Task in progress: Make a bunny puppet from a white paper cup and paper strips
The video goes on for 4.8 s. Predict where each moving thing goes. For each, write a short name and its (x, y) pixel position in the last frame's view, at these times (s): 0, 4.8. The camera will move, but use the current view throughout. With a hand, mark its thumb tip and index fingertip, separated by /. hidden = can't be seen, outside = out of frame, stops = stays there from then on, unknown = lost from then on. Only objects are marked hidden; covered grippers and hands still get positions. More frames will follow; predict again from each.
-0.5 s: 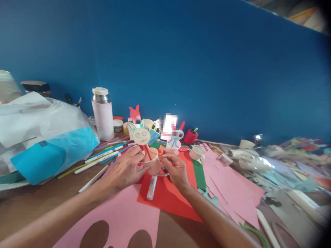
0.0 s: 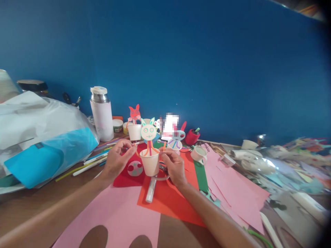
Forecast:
white paper cup bunny puppet: (150, 161) (129, 178)
left hand: (135, 149)/(134, 149) (138, 156)/(142, 153)
right hand: (163, 155)/(161, 155) (147, 152)/(147, 158)

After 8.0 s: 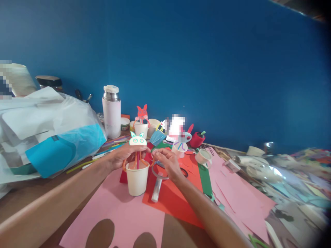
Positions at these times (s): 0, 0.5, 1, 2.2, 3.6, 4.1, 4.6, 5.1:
white paper cup bunny puppet: (137, 176) (137, 177) (137, 180) (145, 189) stops
right hand: (156, 153)/(153, 155) (156, 154)/(153, 157) (160, 152)/(154, 153) (149, 167)/(147, 169) (153, 164)/(157, 173) stops

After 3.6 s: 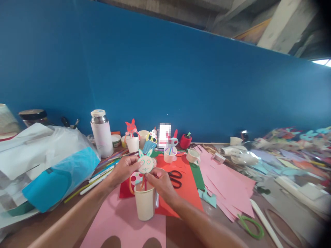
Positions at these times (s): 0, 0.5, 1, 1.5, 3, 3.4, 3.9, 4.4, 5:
white paper cup bunny puppet: (145, 200) (145, 200) (145, 200) (144, 200) (150, 186) (150, 183) (147, 177) (135, 166) (136, 168)
left hand: (145, 164)/(143, 168) (148, 166)/(149, 167) (148, 168)/(149, 168) (148, 167)/(149, 167) (146, 169)/(151, 166) (151, 177)/(155, 168) (146, 172)/(150, 165) (132, 162)/(134, 156) (134, 165)/(136, 157)
right hand: (147, 174)/(152, 182) (148, 174)/(153, 180) (147, 174)/(152, 180) (147, 174)/(151, 180) (157, 165)/(159, 173) (157, 164)/(157, 171) (163, 161)/(159, 156) (170, 171)/(167, 172) (163, 182)/(162, 182)

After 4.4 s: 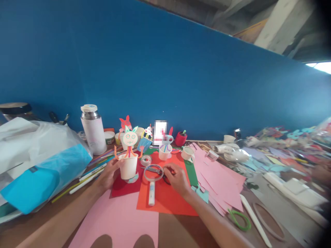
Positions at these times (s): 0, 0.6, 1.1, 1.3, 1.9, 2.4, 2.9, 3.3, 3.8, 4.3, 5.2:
white paper cup bunny puppet: (128, 165) (130, 166) (131, 166) (130, 163) (130, 156) (129, 155) (131, 153) (132, 155) (122, 146) (126, 152) (133, 160)
thin white tape roll: (154, 172) (154, 172) (162, 167) (163, 168) (159, 168) (159, 169) (158, 169) (158, 170) stops
white glue stick: (152, 194) (152, 194) (157, 193) (160, 193) (163, 194) stops
left hand: (125, 160)/(128, 154) (127, 163)/(130, 155) (128, 163)/(127, 151) (127, 161)/(126, 151) (128, 158)/(126, 147) (129, 157)/(126, 146) (131, 157)/(128, 145) (132, 158)/(130, 148) (123, 148)/(120, 139) unknown
right hand: (164, 169)/(162, 170) (157, 180)/(156, 180) (162, 178)/(160, 177) (162, 177)/(160, 175) (161, 178)/(159, 178) stops

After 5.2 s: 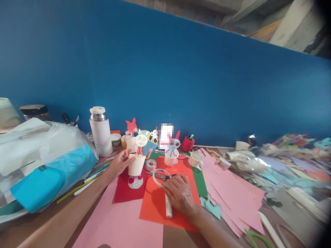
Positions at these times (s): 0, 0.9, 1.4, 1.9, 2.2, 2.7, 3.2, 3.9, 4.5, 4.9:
thin white tape roll: (162, 178) (162, 177) (161, 177) (162, 176) (157, 183) (157, 181) (159, 180) (161, 188) (161, 186) (161, 189)
left hand: (135, 157)/(132, 151) (139, 153)/(136, 149) (137, 153)/(134, 148) (129, 157)/(125, 150) (145, 179)/(149, 185) (150, 183)/(153, 184) (154, 179)/(157, 178) (159, 188)/(159, 188) (157, 188)/(158, 187) (162, 192)/(161, 192)
right hand: (164, 186)/(163, 186) (165, 186)/(164, 187) (164, 187)/(163, 187) (164, 189)/(162, 188) (159, 198)/(155, 196) (171, 176)/(166, 171) (167, 182)/(165, 180) (167, 191)/(165, 190) (169, 192)/(167, 191) (167, 194)/(164, 194)

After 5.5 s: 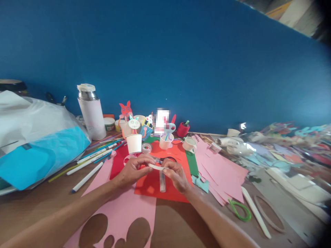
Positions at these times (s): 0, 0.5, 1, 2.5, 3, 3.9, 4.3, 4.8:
thin white tape roll: (157, 166) (157, 169) (157, 166) (158, 170) (157, 171) (159, 163) stops
left hand: (153, 168)/(155, 166) (156, 171)/(158, 170) (152, 168)/(155, 166) (152, 170)/(156, 173) (147, 173)/(152, 175) (150, 164)/(151, 167) (147, 159)/(146, 162) (145, 158)/(144, 161)
right hand: (164, 169)/(165, 175) (161, 172)/(159, 175) (166, 168)/(165, 173) (161, 172)/(159, 174) (159, 174)/(157, 176) (163, 170)/(162, 173) (167, 168)/(165, 170) (162, 172)/(162, 172)

